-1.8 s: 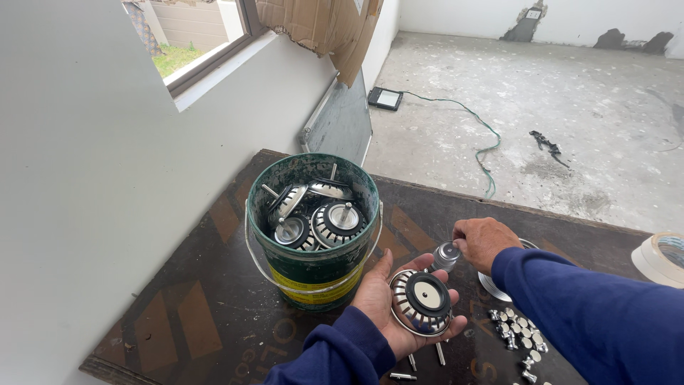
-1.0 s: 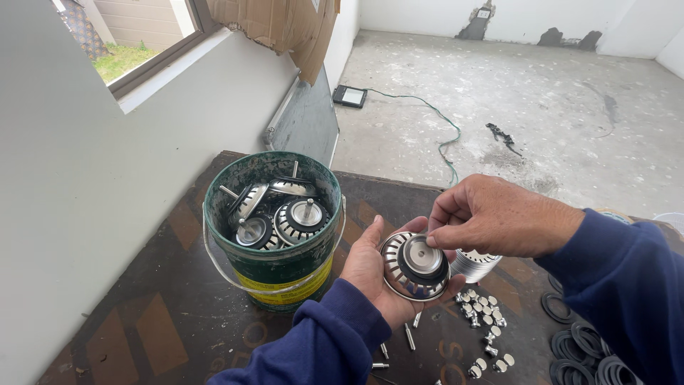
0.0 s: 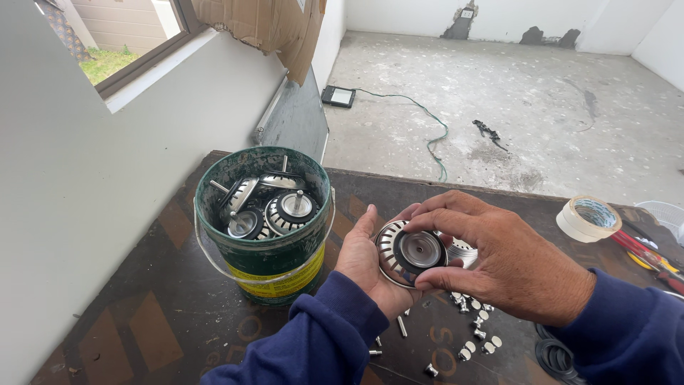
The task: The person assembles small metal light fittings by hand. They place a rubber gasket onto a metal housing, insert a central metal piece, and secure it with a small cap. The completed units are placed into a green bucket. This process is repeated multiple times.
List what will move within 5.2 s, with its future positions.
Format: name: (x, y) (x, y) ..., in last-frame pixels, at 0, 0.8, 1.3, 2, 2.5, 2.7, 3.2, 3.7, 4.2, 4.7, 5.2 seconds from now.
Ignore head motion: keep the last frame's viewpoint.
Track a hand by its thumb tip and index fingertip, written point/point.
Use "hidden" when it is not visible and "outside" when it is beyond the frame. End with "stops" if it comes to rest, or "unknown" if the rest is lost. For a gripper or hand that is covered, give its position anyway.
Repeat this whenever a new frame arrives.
slotted steel strainer with black gasket: (409, 253) (411, 260) (383, 263) (379, 256) (400, 253) (402, 258) (430, 222) (496, 189) (446, 207) (440, 215) (436, 217)
small round metal disc: (420, 249) (415, 251) (383, 253) (378, 247) (398, 244) (403, 249) hidden hidden hidden hidden hidden
threaded metal pin: hidden hidden hidden (434, 263) (411, 234) (409, 244) (441, 233) (484, 196) (433, 211) (428, 221) (424, 223)
small metal knob cap: hidden hidden hidden hidden hidden hidden hidden hidden hidden (481, 328) (464, 301)
left hand: (367, 214)/(424, 210) (377, 218)/(422, 213) (362, 226)/(385, 221) (361, 214)/(381, 213) (375, 210)/(399, 213) (374, 212)/(405, 216) (416, 178)/(429, 171) (445, 193)/(463, 200) (407, 220)/(420, 227) (407, 227)/(420, 234) (403, 227)/(415, 234)
right hand: (421, 290)/(401, 230) (416, 287)/(401, 230) (436, 245)/(436, 230) (432, 268)/(436, 263) (421, 237)/(406, 222) (422, 251)/(409, 235) (439, 242)/(437, 231) (484, 218)/(474, 199) (481, 248)/(471, 239) (479, 343)/(477, 328) (449, 309)/(459, 306)

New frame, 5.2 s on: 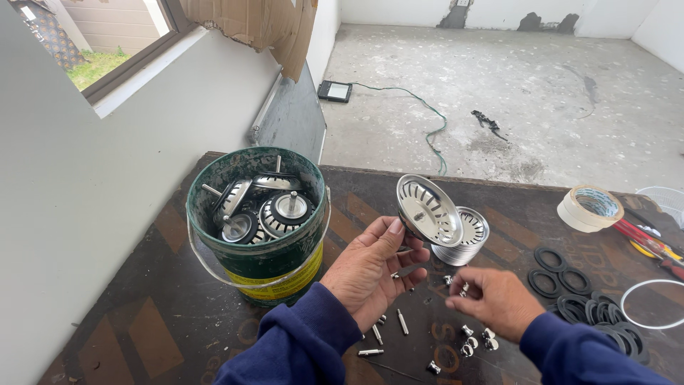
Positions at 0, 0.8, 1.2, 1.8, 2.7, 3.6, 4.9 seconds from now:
slotted steel strainer with black gasket: (430, 211) (420, 204) (420, 211) (419, 201) (419, 205) (421, 211) (423, 221)
small metal knob cap: (462, 293) (419, 203) (419, 207) (422, 203) (421, 206) (421, 208) (419, 215)
left hand: (396, 222)/(409, 229) (387, 211)/(401, 226) (388, 216)/(401, 233) (389, 209)/(403, 230) (386, 208)/(398, 233) (386, 213)/(399, 233) (382, 220)/(394, 240)
right hand: (447, 302)/(457, 298) (431, 209)/(411, 187) (422, 218)/(424, 205) (431, 215)/(410, 195) (426, 217)/(408, 197) (423, 220)/(420, 202) (414, 230)/(416, 208)

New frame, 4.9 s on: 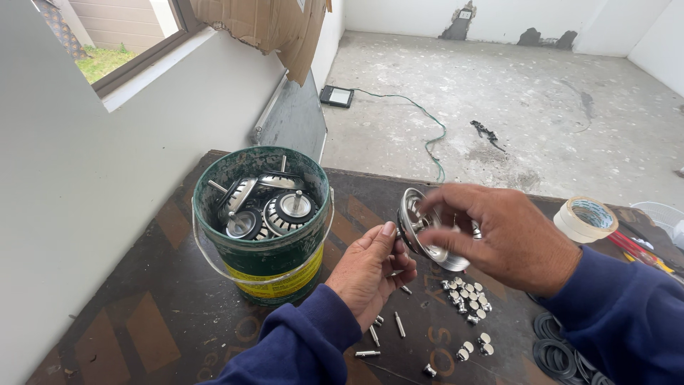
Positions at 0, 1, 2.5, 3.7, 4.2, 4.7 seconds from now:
slotted steel strainer with black gasket: (427, 229) (427, 242) (368, 190) (257, 171) stops
small metal knob cap: (424, 222) (430, 242) hidden hidden hidden hidden
slotted steel strainer: hidden hidden (460, 232) (460, 231) (390, 269) (382, 261)
left hand: (387, 225)/(398, 246) (409, 247)/(424, 261) (341, 194)/(338, 192) (404, 222)/(404, 221) (368, 219)/(396, 236) (347, 232)/(397, 235)
right hand: (420, 237)/(421, 215) (437, 256)/(418, 231) (419, 235)/(408, 262) (469, 254)/(469, 250) (408, 293)/(401, 270) (531, 307)/(539, 300)

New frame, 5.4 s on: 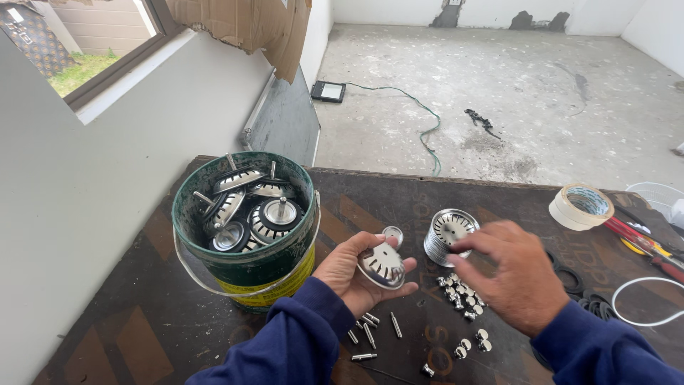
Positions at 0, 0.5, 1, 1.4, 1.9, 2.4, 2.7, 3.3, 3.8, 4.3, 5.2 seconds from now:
slotted steel strainer: (381, 264) (386, 254) (392, 258) (385, 255) (369, 256) (358, 254) (360, 254) (365, 254) (365, 253) (384, 256) (390, 257)
black rubber gasket ring: (460, 247) (389, 246) (396, 252) (386, 247) (369, 247) (358, 246) (359, 246) (367, 246) (365, 244) (384, 248) (390, 247)
small round metal disc: (392, 235) hidden hidden hidden hidden hidden hidden hidden (391, 208) (386, 236) (387, 251)
left hand: (377, 232)/(388, 237) (339, 212)/(409, 231) (345, 216)/(409, 223) (352, 216)/(395, 218) (338, 222)/(380, 218) (325, 221)/(368, 217) (326, 222)/(368, 217) (331, 222)/(375, 219) (332, 222)/(374, 217) (353, 220)/(405, 219) (355, 221)/(410, 223)
right hand: (455, 263)/(459, 252) (401, 274)/(398, 234) (398, 286)/(396, 211) (453, 220)/(450, 199) (454, 300)/(451, 288) (393, 317)/(399, 294) (399, 249)/(392, 229) (397, 249)/(394, 235) (390, 216)/(399, 204) (395, 257)/(384, 216) (388, 285)/(377, 224)

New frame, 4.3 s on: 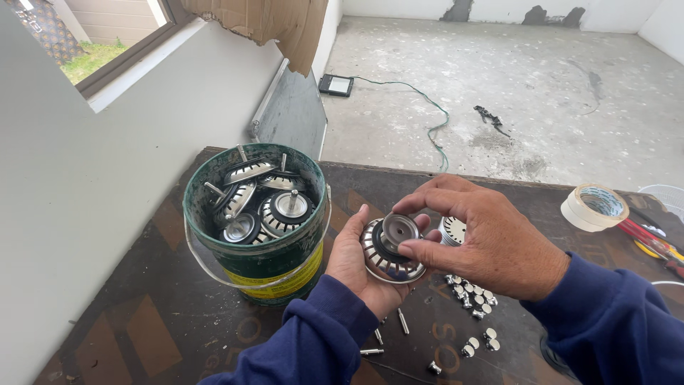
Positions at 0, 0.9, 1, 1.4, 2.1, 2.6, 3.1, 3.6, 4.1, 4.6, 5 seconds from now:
slotted steel strainer: (392, 251) (399, 252) (397, 252) (394, 253) (386, 252) (377, 268) (381, 269) (383, 271) (481, 225) (459, 211) (435, 201)
black rubber gasket ring: (392, 243) (399, 242) (399, 243) (397, 243) (386, 242) (377, 258) (383, 259) (386, 267) hidden hidden hidden
small round metal disc: (400, 231) (399, 243) (399, 244) (397, 244) (386, 242) (377, 258) (383, 259) (389, 266) hidden hidden hidden
threaded metal pin: (403, 321) (403, 321) (403, 321) (403, 321) (403, 321) (410, 322) (414, 249) (398, 268) (429, 242) (455, 220) (426, 208)
left hand: (361, 213)/(414, 214) (363, 215)/(420, 218) (362, 214)/(411, 214) (360, 215)/(406, 210) (350, 220)/(389, 213) (341, 235)/(380, 228) (350, 234)/(387, 229) (351, 225)/(394, 228) (485, 214)/(481, 178) (429, 232)/(443, 242) (406, 219)/(416, 222)
right hand: (406, 253)/(395, 210) (398, 281)/(388, 219) (394, 280)/(396, 216) (387, 275)/(397, 216) (420, 247)/(434, 212) (411, 328)/(419, 319) (420, 254)/(412, 239) (400, 276)/(397, 260) (467, 255)/(452, 245) (459, 236)/(447, 226) (494, 240)/(482, 226)

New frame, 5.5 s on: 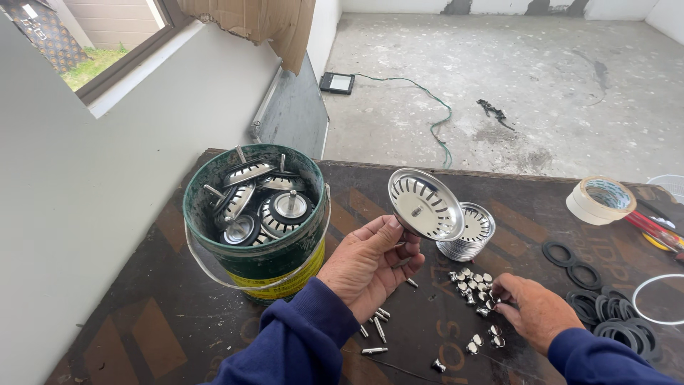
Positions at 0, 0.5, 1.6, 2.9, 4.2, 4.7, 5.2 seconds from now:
slotted steel strainer: (425, 204) (433, 211) (441, 217) (446, 224) (453, 247) (443, 252) (437, 254)
black rubber gasket ring: hidden hidden hidden hidden (436, 249) (433, 259) (423, 255)
small metal knob cap: (491, 304) (494, 307) (440, 216) (447, 221) (455, 242) (446, 248) hidden
left hand: (395, 218)/(408, 223) (401, 220)/(415, 230) (409, 220)/(422, 236) (411, 221)/(418, 247) (417, 231)/(424, 259) (422, 256)/(433, 284) (406, 262)/(414, 259)
right hand: (494, 306)/(497, 290) (502, 313)/(500, 304) (445, 228)/(437, 204) (456, 219)/(450, 206) (449, 230)/(445, 224) (456, 261)/(443, 241) (428, 246)/(417, 271)

